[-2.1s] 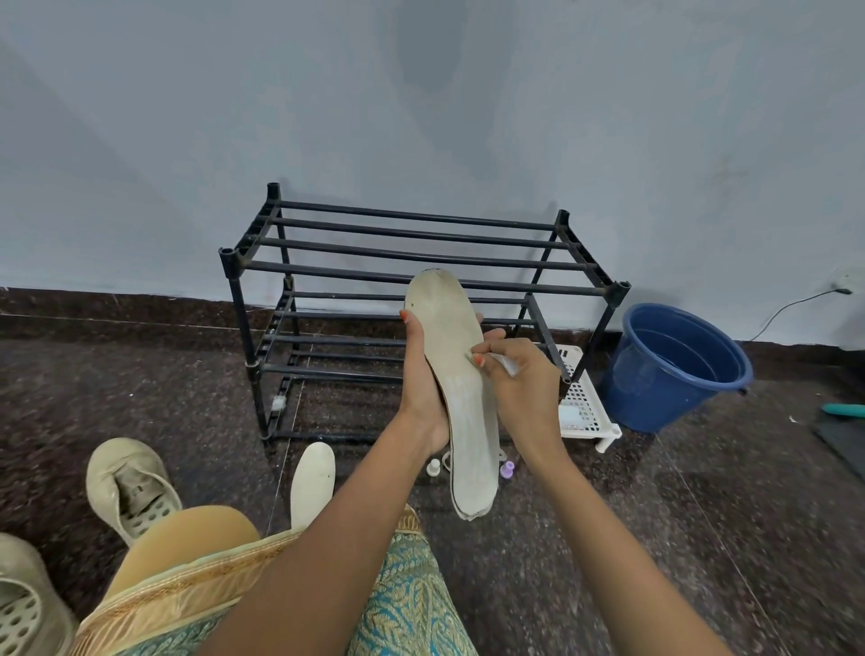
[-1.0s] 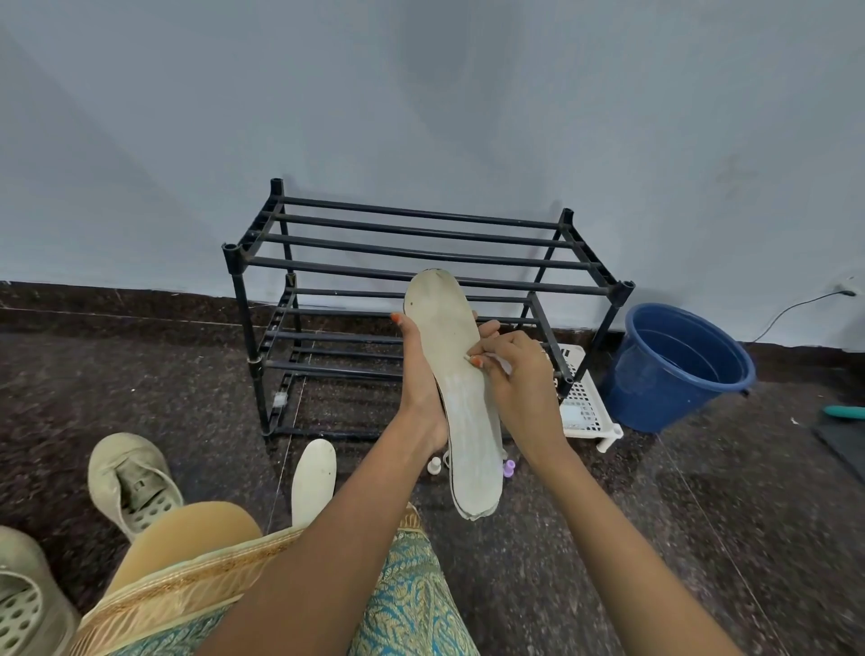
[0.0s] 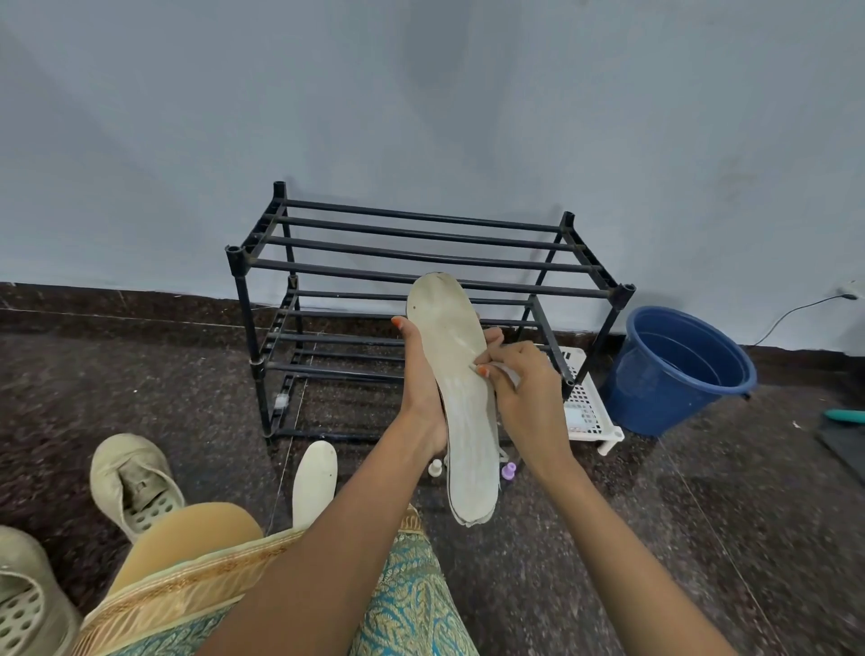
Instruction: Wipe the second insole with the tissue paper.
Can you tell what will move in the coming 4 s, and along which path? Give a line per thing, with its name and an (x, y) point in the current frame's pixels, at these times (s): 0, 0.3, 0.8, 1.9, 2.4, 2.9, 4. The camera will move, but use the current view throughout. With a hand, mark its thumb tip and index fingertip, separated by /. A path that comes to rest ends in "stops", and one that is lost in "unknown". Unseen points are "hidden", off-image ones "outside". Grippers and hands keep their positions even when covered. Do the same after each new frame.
small white tissue paper: (503, 372) (499, 369) (482, 377) (469, 383) (469, 385) (474, 374) (467, 396)
left hand: (399, 312)/(506, 331) (395, 312)/(503, 328) (387, 316)/(497, 328) (391, 315)/(496, 336) (389, 316)/(495, 337) (393, 314)/(499, 328) (386, 314)/(487, 328)
right hand: (483, 366)/(473, 359) (480, 361)/(470, 355) (466, 369)/(454, 361) (447, 376)/(436, 370) (446, 377)/(433, 370) (448, 370)/(440, 367) (441, 390)/(431, 381)

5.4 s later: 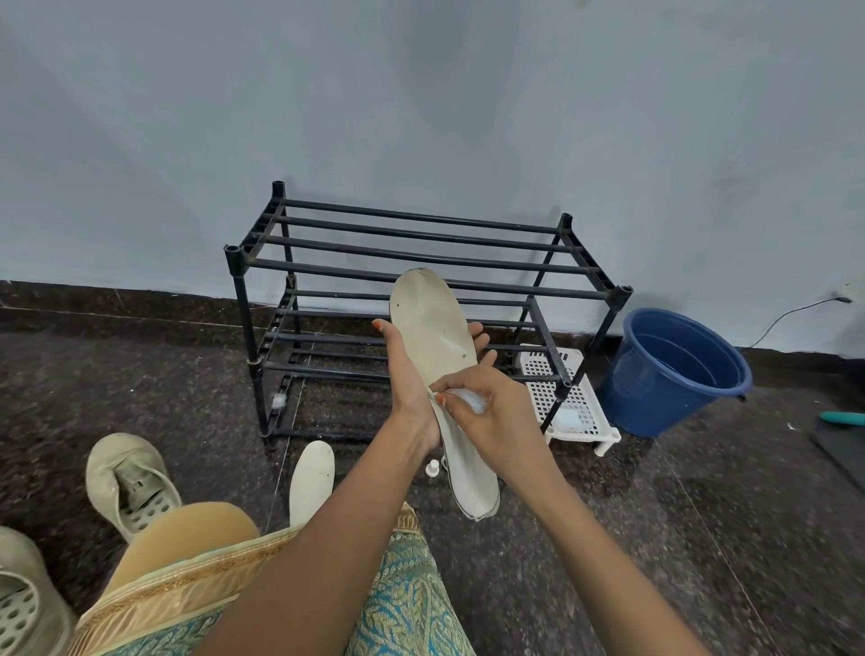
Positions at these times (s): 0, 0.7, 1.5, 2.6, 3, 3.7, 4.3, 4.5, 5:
small white tissue paper: (468, 399) (473, 403) (476, 400) (492, 381) (491, 409) (509, 383) (499, 378) (499, 367) (496, 383)
left hand: (384, 314)/(478, 322) (384, 315)/(479, 323) (384, 316)/(479, 322) (390, 316)/(491, 328) (382, 317)/(477, 321) (401, 310)/(496, 316) (400, 313)/(479, 320) (409, 314)/(486, 324) (392, 315)/(470, 316)
right hand: (443, 392)/(432, 384) (450, 394)/(438, 385) (455, 391)/(443, 381) (475, 374)/(466, 365) (472, 401)/(462, 389) (487, 374)/(479, 360) (480, 373)/(469, 363) (482, 363)/(472, 352) (479, 378)/(467, 369)

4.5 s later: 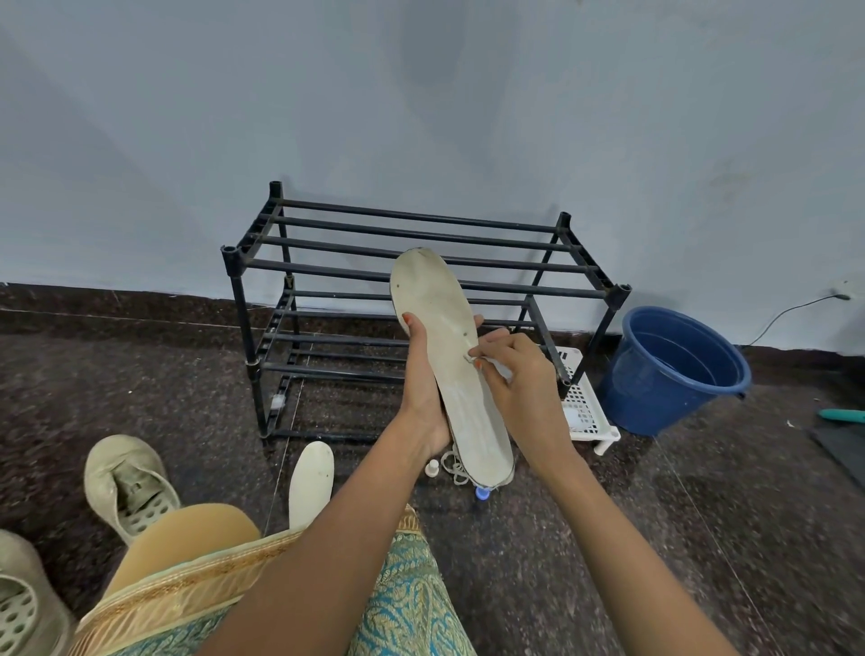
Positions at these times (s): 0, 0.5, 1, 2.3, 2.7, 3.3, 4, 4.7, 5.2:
small white tissue paper: (497, 367) (494, 382) (490, 381) (465, 386) (464, 390) (464, 396) (465, 400) stops
left hand: (407, 314)/(484, 323) (390, 315)/(468, 316) (389, 315)/(469, 316) (386, 315)/(472, 316) (391, 309)/(479, 317) stops
right hand: (481, 363)/(471, 352) (477, 378)/(466, 369) (475, 372)/(465, 361) (450, 377)/(438, 366) (444, 382)/(429, 373) (443, 389)/(429, 384) (445, 394)/(432, 391) stops

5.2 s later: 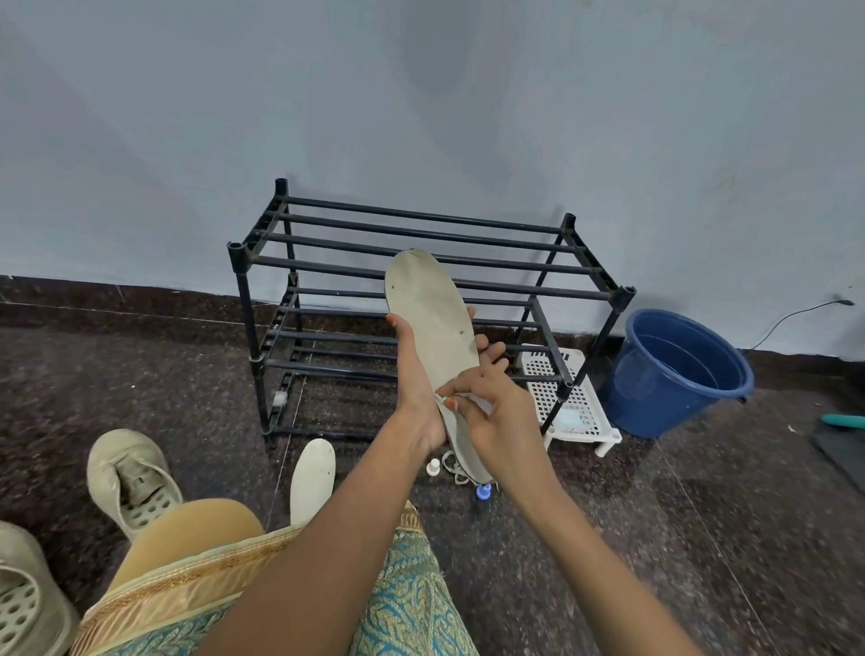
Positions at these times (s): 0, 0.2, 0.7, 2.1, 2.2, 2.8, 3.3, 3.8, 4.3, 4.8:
small white tissue paper: (474, 402) (476, 403) (472, 392) (484, 393) (485, 404) (490, 385) (499, 375) (508, 397) (510, 381) (498, 389)
left hand: (396, 307)/(482, 317) (401, 308)/(489, 320) (399, 315)/(493, 324) (393, 314)/(497, 320) (393, 315)/(484, 318) (394, 316)/(502, 325) (403, 314)/(490, 330) (393, 315)/(489, 324) (427, 311)/(491, 327) (411, 312)/(484, 321)
right hand: (454, 396)/(438, 391) (454, 395)/(438, 389) (452, 386)/(434, 378) (466, 388)/(451, 382) (467, 400)/(452, 392) (477, 380)/(461, 372) (485, 372)/(473, 366) (493, 391)/(476, 381) (489, 372)/(484, 361) (480, 379)/(468, 368)

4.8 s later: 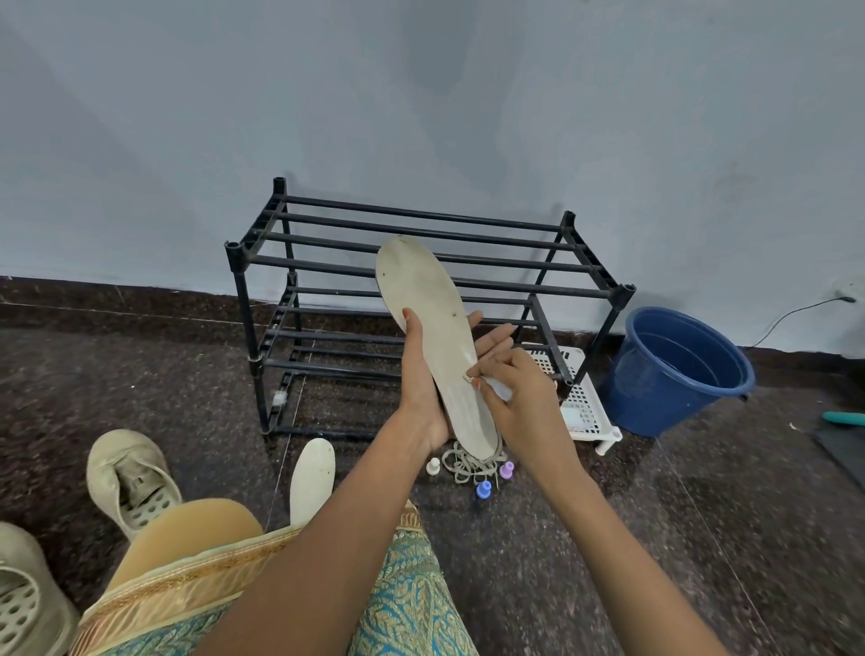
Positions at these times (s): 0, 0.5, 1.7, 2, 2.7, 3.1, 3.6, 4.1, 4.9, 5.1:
small white tissue paper: (496, 388) (494, 390) (471, 392) (467, 397) (474, 407) (473, 381) (479, 402) (477, 404) (480, 409) (483, 386)
right hand: (478, 378)/(466, 367) (479, 384)/(469, 374) (453, 381)/(444, 369) (445, 388)/(427, 382) (449, 398)/(432, 393) (451, 376)/(437, 372) (448, 399)/(441, 393) (453, 398)/(441, 393) (456, 404)/(444, 399) (464, 383)/(451, 378)

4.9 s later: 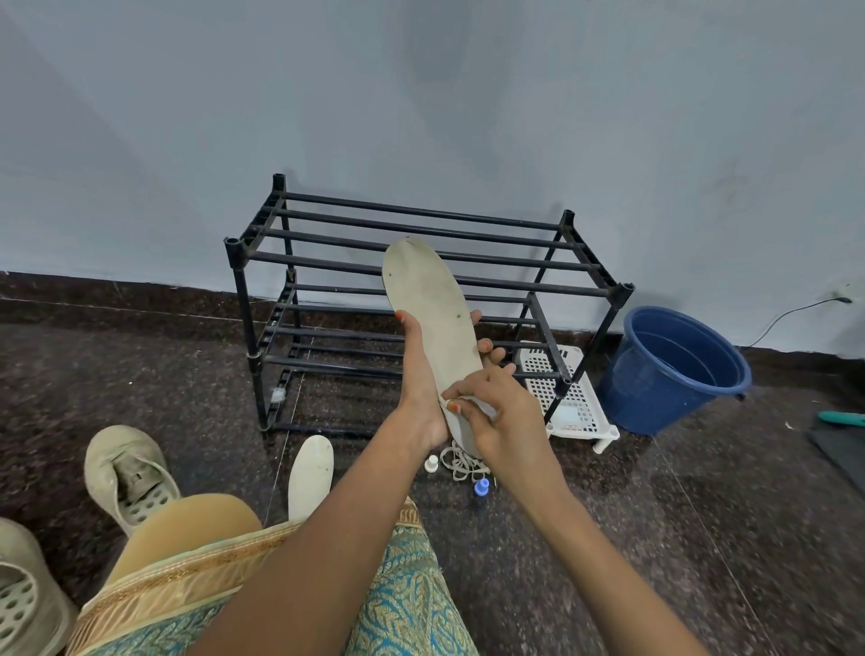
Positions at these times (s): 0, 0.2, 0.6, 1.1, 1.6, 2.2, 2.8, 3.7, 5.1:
off-white shoe insole: (447, 342) (450, 342) (436, 338) (443, 337) (450, 334) (444, 334) (449, 337) (457, 317) (448, 316)
small white tissue paper: (480, 406) (482, 384) (479, 403) (481, 385) (489, 391) (498, 406) (509, 400) (505, 382) (493, 387)
left hand: (406, 307)/(488, 319) (408, 308)/(491, 319) (391, 310)/(469, 312) (396, 308)/(476, 314) (402, 304)/(483, 312) (397, 307)/(478, 313) (401, 308)/(480, 315) (428, 307)/(497, 322) (419, 308)/(487, 315)
right hand: (455, 401)/(443, 396) (464, 380)/(451, 375) (458, 400)/(445, 394) (464, 380)/(456, 371) (471, 384)/(464, 375) (476, 399)/(468, 387) (485, 389)/(477, 381) (487, 374)/(476, 364) (473, 378)/(464, 366)

